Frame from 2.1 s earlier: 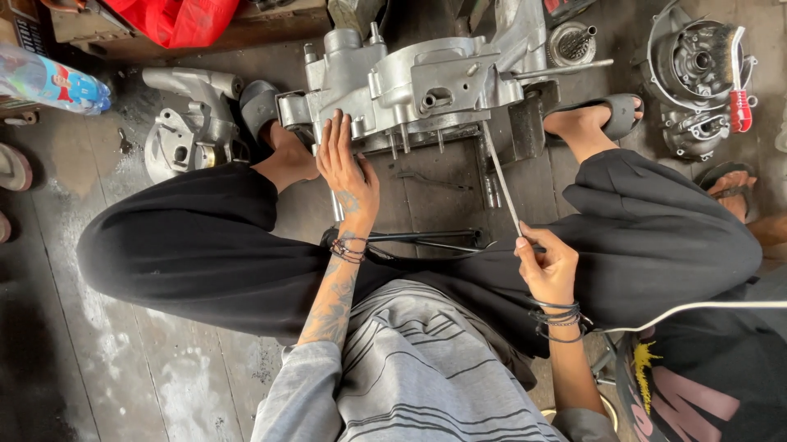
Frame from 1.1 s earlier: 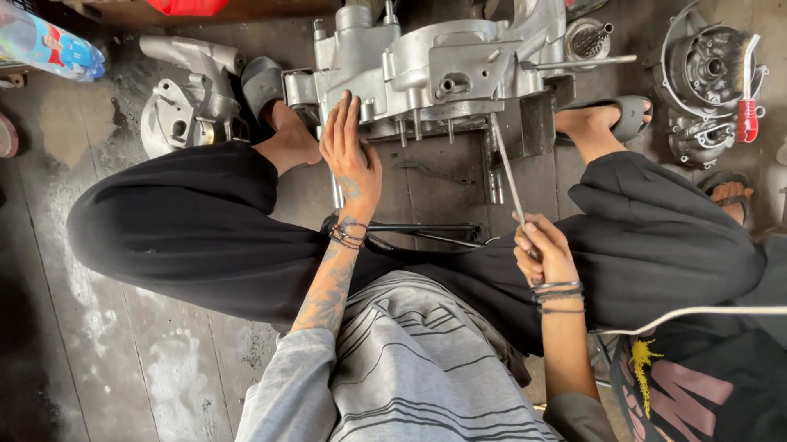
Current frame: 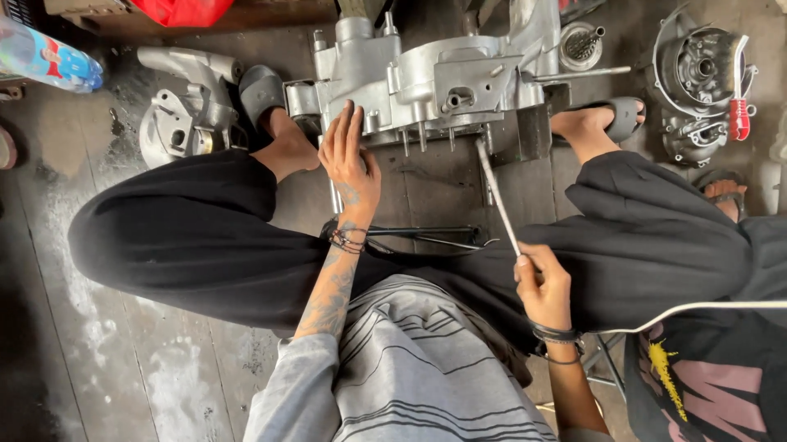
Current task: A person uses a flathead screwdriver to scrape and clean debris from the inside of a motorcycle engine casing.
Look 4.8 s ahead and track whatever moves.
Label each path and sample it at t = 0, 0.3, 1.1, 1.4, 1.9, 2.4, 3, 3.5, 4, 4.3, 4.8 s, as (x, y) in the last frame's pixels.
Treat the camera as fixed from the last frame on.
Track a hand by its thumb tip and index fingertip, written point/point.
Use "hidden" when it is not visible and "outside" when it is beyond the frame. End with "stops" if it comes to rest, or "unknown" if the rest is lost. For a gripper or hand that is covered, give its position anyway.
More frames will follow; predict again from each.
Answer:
long flathead screwdriver: (504, 219) (517, 205) (523, 205) (514, 210) (521, 203) (504, 203) (490, 207) (488, 208) (491, 203) (488, 204) (496, 209)
right hand: (526, 259)/(515, 247) (535, 246)/(524, 235) (540, 240)/(533, 229) (539, 250)/(532, 239) (541, 244)/(531, 233) (510, 229)/(499, 220) (494, 231)/(480, 231) (491, 232)/(475, 230) (495, 219)/(480, 216) (489, 220)/(476, 219) (493, 239)/(479, 239)

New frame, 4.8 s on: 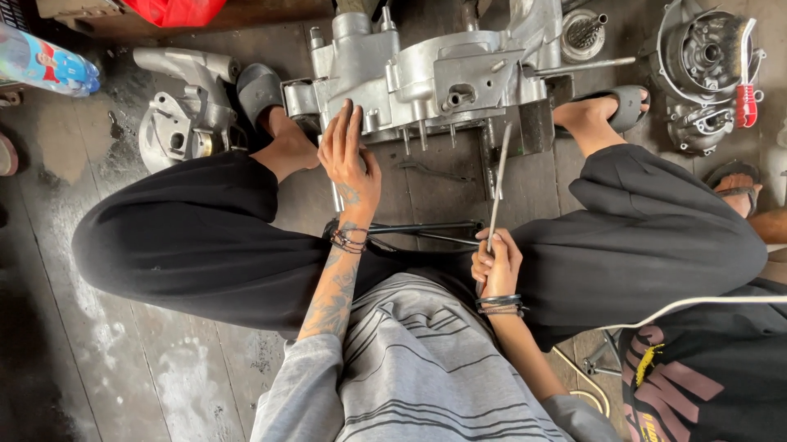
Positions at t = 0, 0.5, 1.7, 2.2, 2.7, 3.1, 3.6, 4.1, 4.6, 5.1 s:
long flathead screwdriver: (496, 206) (485, 208) (493, 206) (493, 206) (544, 164) (554, 152) (535, 177) (554, 153) (540, 174) (552, 154)
right hand: (493, 236)/(479, 236) (487, 232)/(473, 230) (495, 232)/(481, 230) (495, 232)/(481, 231) (520, 215)/(537, 189) (537, 196)/(551, 164) (531, 220)/(534, 193) (553, 183)/(554, 162) (546, 200)/(543, 182) (551, 196)/(552, 171)

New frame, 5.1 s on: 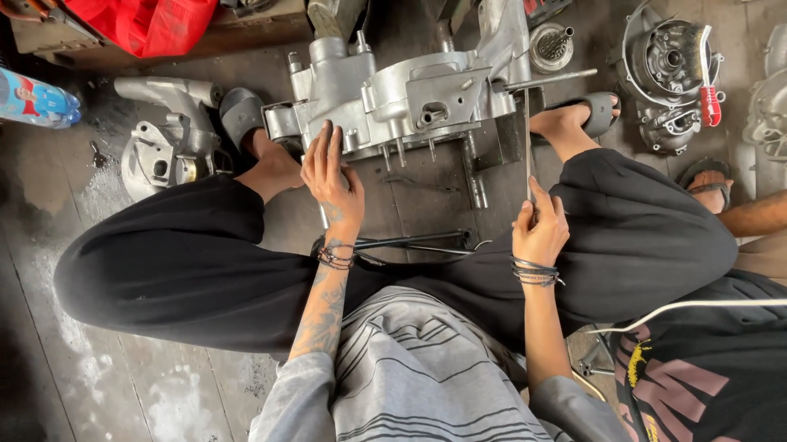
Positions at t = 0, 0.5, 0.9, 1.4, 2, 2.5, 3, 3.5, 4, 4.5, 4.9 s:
long flathead screwdriver: (528, 163) (521, 180) (499, 207) (491, 207) (498, 199) (496, 212) (494, 203) (507, 200) (509, 204) (503, 202) (500, 202)
right hand: (530, 204)/(529, 179) (526, 225)/(525, 199) (513, 256)/(505, 232) (510, 254)/(503, 229) (510, 233)/(502, 212) (511, 246)/(502, 227) (502, 230)/(498, 209) (519, 225)/(512, 210) (527, 237)/(519, 224) (516, 230)/(509, 212) (511, 230)/(506, 213)

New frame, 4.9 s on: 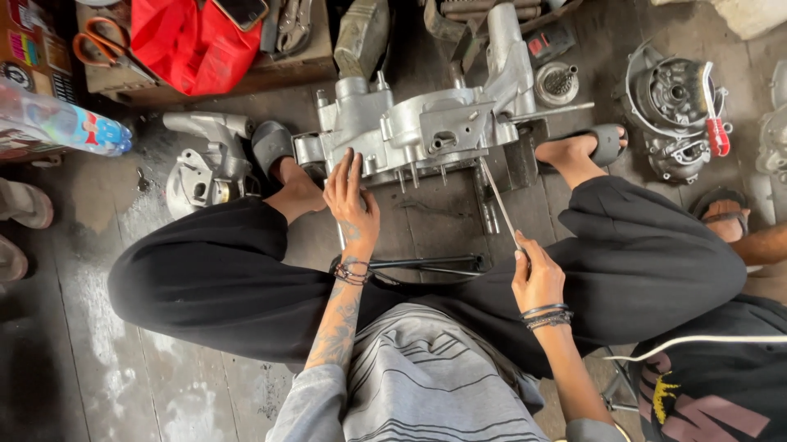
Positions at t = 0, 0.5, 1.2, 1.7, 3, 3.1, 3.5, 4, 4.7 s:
long flathead screwdriver: (509, 225) (504, 238) (514, 228) (511, 221) (531, 215) (530, 206) (528, 197) (539, 215) (522, 219)
right hand: (521, 252)/(515, 236) (519, 273)/(515, 261) (526, 260)/(521, 246) (525, 247)/(516, 232) (541, 252)/(531, 236) (535, 236)/(530, 221) (533, 221)/(531, 208) (541, 243)/(539, 226) (518, 241)/(522, 223)

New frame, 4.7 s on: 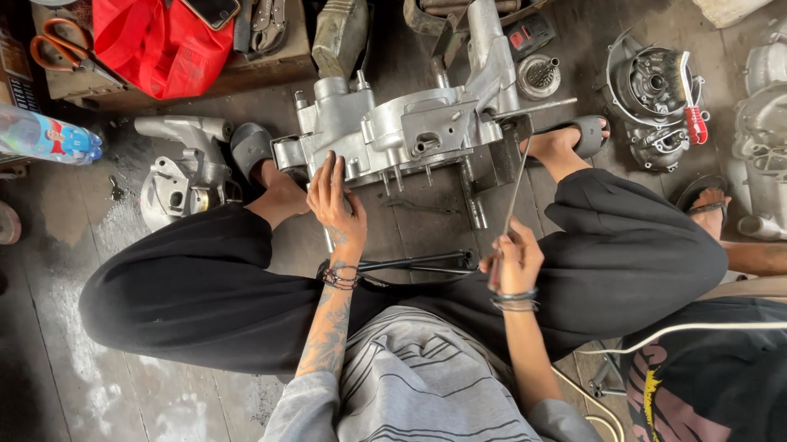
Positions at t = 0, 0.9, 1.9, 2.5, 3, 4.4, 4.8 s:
long flathead screwdriver: (510, 214) (480, 235) (478, 234) (475, 232) (473, 234) (469, 233) (460, 238)
right hand: (507, 236)/(510, 218) (492, 260)/(480, 244) (489, 261)/(479, 245) (483, 256)/(473, 242) (480, 260)/(470, 245) (475, 251)/(464, 236) (460, 258)/(451, 249)

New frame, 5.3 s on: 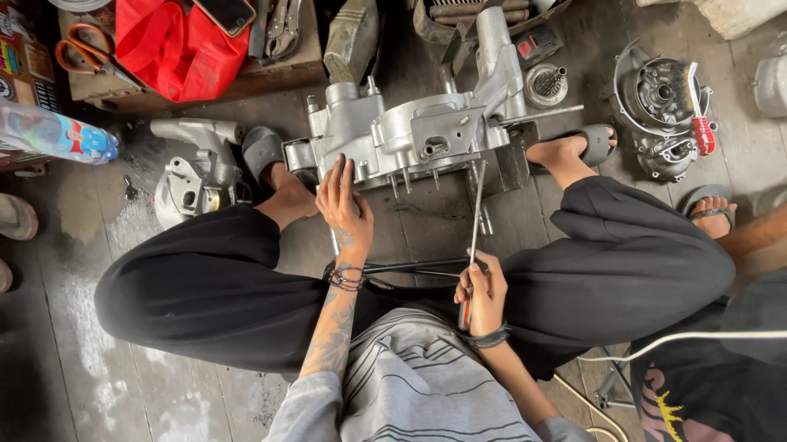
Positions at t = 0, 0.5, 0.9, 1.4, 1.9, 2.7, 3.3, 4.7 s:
long flathead screwdriver: (475, 237) (502, 241) (509, 232) (507, 228) (508, 228) (505, 240) (501, 231) (475, 195)
right hand: (475, 266)/(471, 250) (523, 281)/(512, 252) (533, 280)/(523, 247) (525, 269)/(514, 241) (529, 270)/(517, 247) (526, 282)/(515, 257) (520, 269)/(508, 244) (473, 193)/(473, 182)

